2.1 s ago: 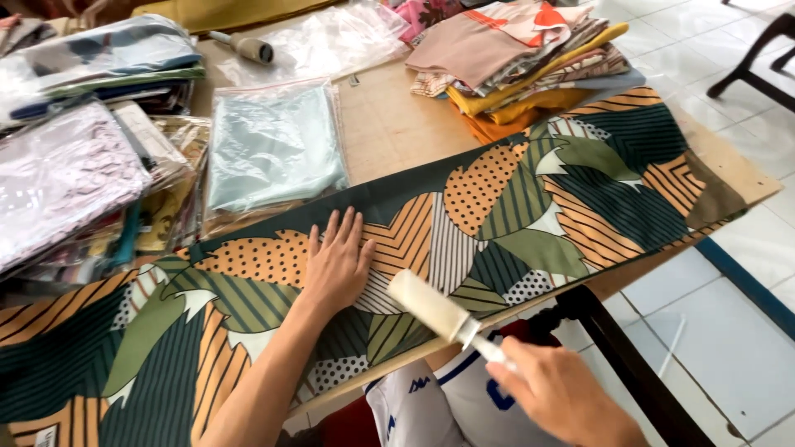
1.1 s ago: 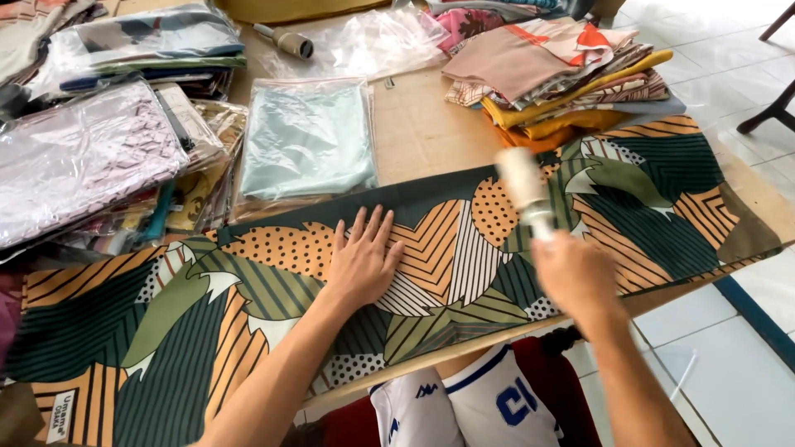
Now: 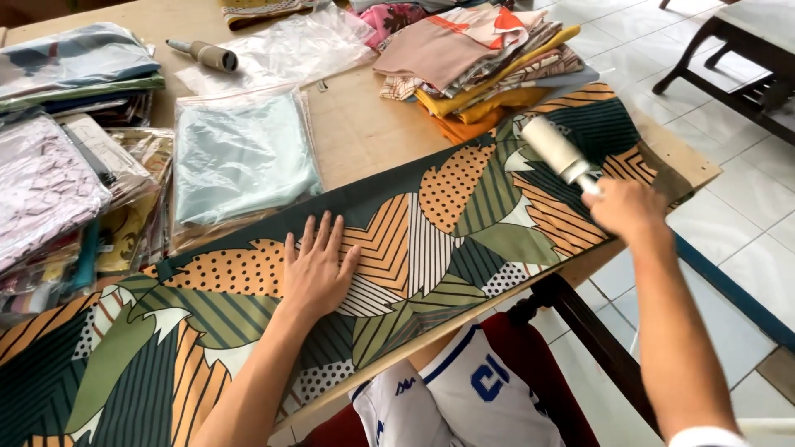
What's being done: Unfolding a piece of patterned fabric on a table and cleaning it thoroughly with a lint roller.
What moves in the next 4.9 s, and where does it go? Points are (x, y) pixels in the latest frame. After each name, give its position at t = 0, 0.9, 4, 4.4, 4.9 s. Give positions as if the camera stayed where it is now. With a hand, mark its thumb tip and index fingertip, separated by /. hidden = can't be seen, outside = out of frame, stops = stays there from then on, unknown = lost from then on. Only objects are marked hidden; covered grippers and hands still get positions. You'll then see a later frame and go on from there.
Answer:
white lint roller: (563, 158) (534, 219) (466, 198) (420, 205) (507, 163)
left hand: (358, 246)/(340, 217) (359, 248)/(342, 218) (505, 325)/(481, 336) (338, 218)/(329, 202) (333, 220)/(327, 202)
right hand: (587, 196)/(601, 203) (584, 249)/(594, 252) (497, 230)/(502, 217) (444, 244)/(456, 238) (498, 212)/(515, 194)

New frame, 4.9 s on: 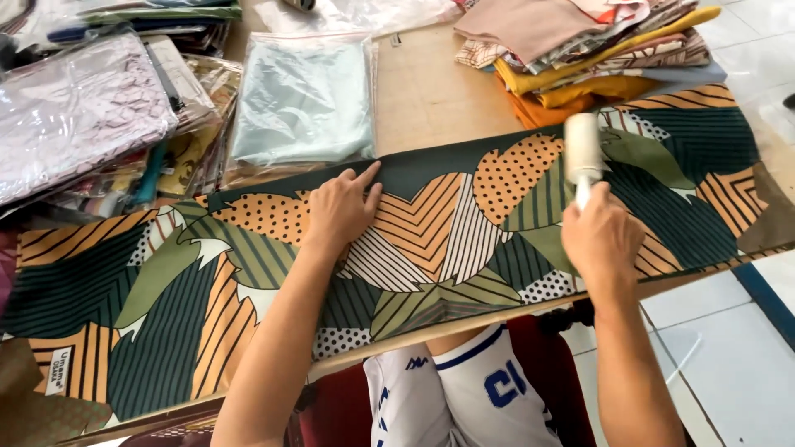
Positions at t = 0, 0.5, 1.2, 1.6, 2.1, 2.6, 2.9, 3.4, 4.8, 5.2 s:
white lint roller: (584, 163) (541, 169) (440, 271) (480, 288) (571, 247) (711, 153) (644, 160) (668, 180) (630, 215) (404, 222)
left hand: (380, 188)/(378, 168) (378, 187)/(377, 168) (376, 186)/(374, 160) (376, 185)/(374, 160) (374, 186)/(372, 161) (377, 186)/(375, 161) (378, 186)/(377, 161) (379, 186)/(378, 161) (372, 181)/(370, 166) (425, 225)/(392, 264)
right hand: (559, 215)/(583, 199) (522, 218)/(538, 208) (473, 319)/(485, 305) (507, 348)/(522, 335) (582, 308)/(598, 299) (709, 199)/(728, 192) (674, 201)/(690, 190) (699, 226)/(710, 212) (659, 277)/(659, 273) (430, 238)/(430, 227)

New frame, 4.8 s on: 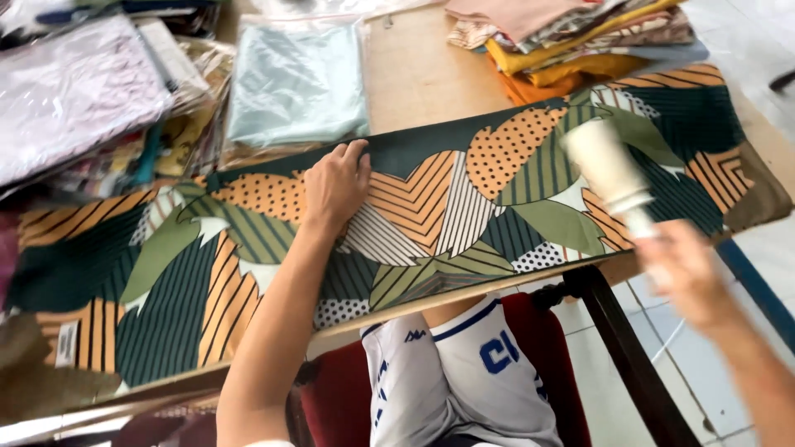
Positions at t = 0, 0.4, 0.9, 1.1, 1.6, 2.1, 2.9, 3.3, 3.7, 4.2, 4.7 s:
white lint roller: (617, 186) (400, 194) (399, 178) (372, 169) (40, 274) (285, 223) (271, 272) (215, 300) (296, 294) (322, 265) (63, 359)
left hand: (368, 156)/(365, 142) (421, 195)/(389, 236) (406, 218)/(401, 225) (369, 209)/(363, 206) (86, 302)/(68, 313) (277, 260)/(277, 281) (266, 318)/(260, 338) (229, 363)/(233, 381) (289, 346)/(283, 362) (328, 339)/(333, 345) (115, 378)/(109, 398)
right hand: (645, 244)/(645, 241) (426, 207)/(425, 200) (446, 140)/(450, 133) (450, 137)/(451, 133) (443, 134)/(444, 136) (452, 128)/(452, 132) (454, 125)/(450, 131) (452, 127)/(449, 133) (456, 126)/(454, 135) (452, 132)/(454, 136) (448, 135)/(451, 140)

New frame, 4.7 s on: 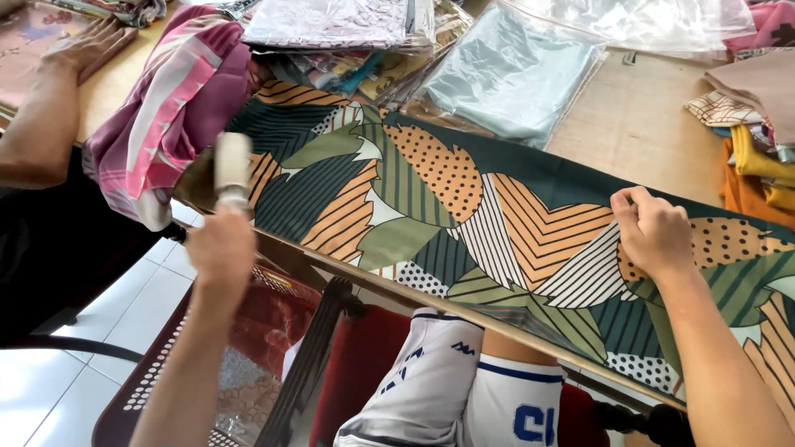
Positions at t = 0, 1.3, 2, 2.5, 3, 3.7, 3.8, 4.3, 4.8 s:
white lint roller: (231, 184) (412, 185) (406, 187) (472, 189) (268, 148) (355, 164) (269, 141) (430, 250) (265, 186)
left hand: (248, 218)/(237, 228) (391, 208)/(374, 228) (388, 213)/(373, 230) (446, 228)/(431, 238) (277, 181)/(258, 193) (342, 191)/(330, 210) (274, 176)/(261, 190) (398, 277)/(380, 287) (256, 226)/(242, 238)
right hand: (619, 198)/(617, 205) (623, 199)/(621, 203) (625, 200)/(621, 207) (623, 196)/(622, 207) (625, 192)/(623, 207) (631, 193)/(619, 208) (628, 193)/(617, 206) (635, 194)/(621, 213) (628, 196)/(618, 210)

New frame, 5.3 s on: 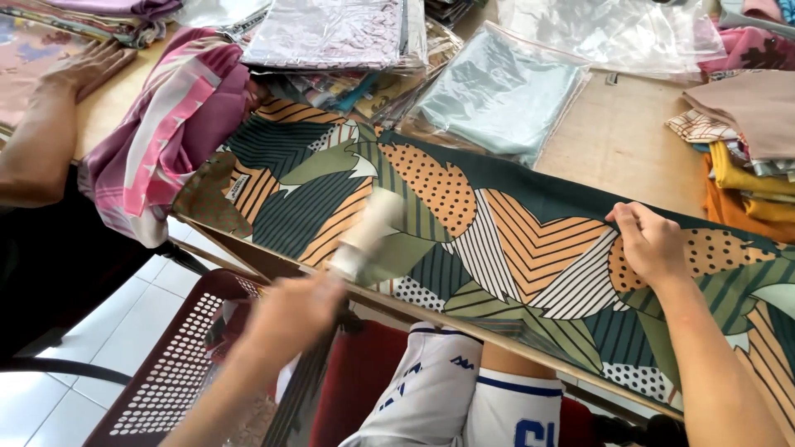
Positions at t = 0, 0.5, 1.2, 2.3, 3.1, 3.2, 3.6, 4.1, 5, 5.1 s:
white lint roller: (359, 245) (420, 208) (311, 162) (403, 244) (482, 303) (423, 275) (242, 183) (378, 186) (309, 157) (252, 144)
left hand: (330, 285)/(319, 298) (390, 251)/(383, 268) (307, 211)/(289, 223) (369, 269)/(351, 277) (432, 333)/(413, 334) (385, 310)/(371, 319) (246, 236)/(243, 250) (366, 221)/(352, 232) (300, 191)/(288, 203) (260, 177)/(247, 187)

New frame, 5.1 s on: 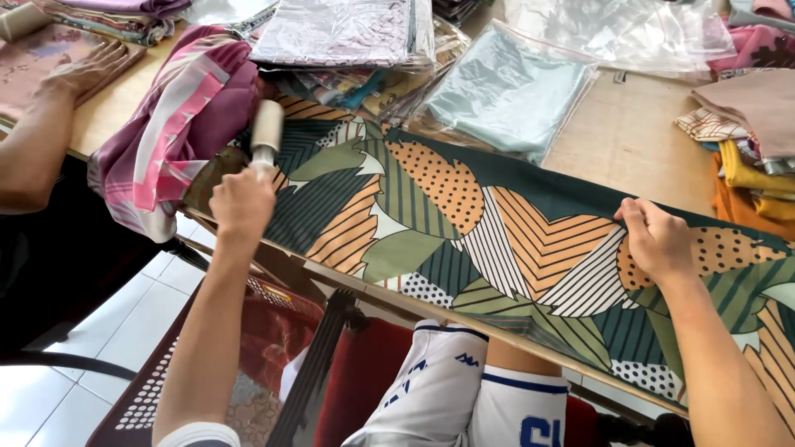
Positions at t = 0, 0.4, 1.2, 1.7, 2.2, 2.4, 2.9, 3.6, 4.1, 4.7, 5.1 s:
white lint roller: (265, 143) (462, 221) (524, 249) (291, 173) (356, 222) (218, 195) (513, 295) (496, 210) (287, 163) (493, 228) (247, 137)
left hand: (272, 175)/(259, 186) (424, 248)/(410, 255) (477, 273)/(465, 281) (290, 211)/(282, 221) (331, 271)/(324, 284) (221, 227)/(206, 240) (461, 334)/(453, 338) (457, 266)/(453, 271) (288, 203)/(273, 211) (463, 253)/(441, 265) (252, 168)/(232, 179)

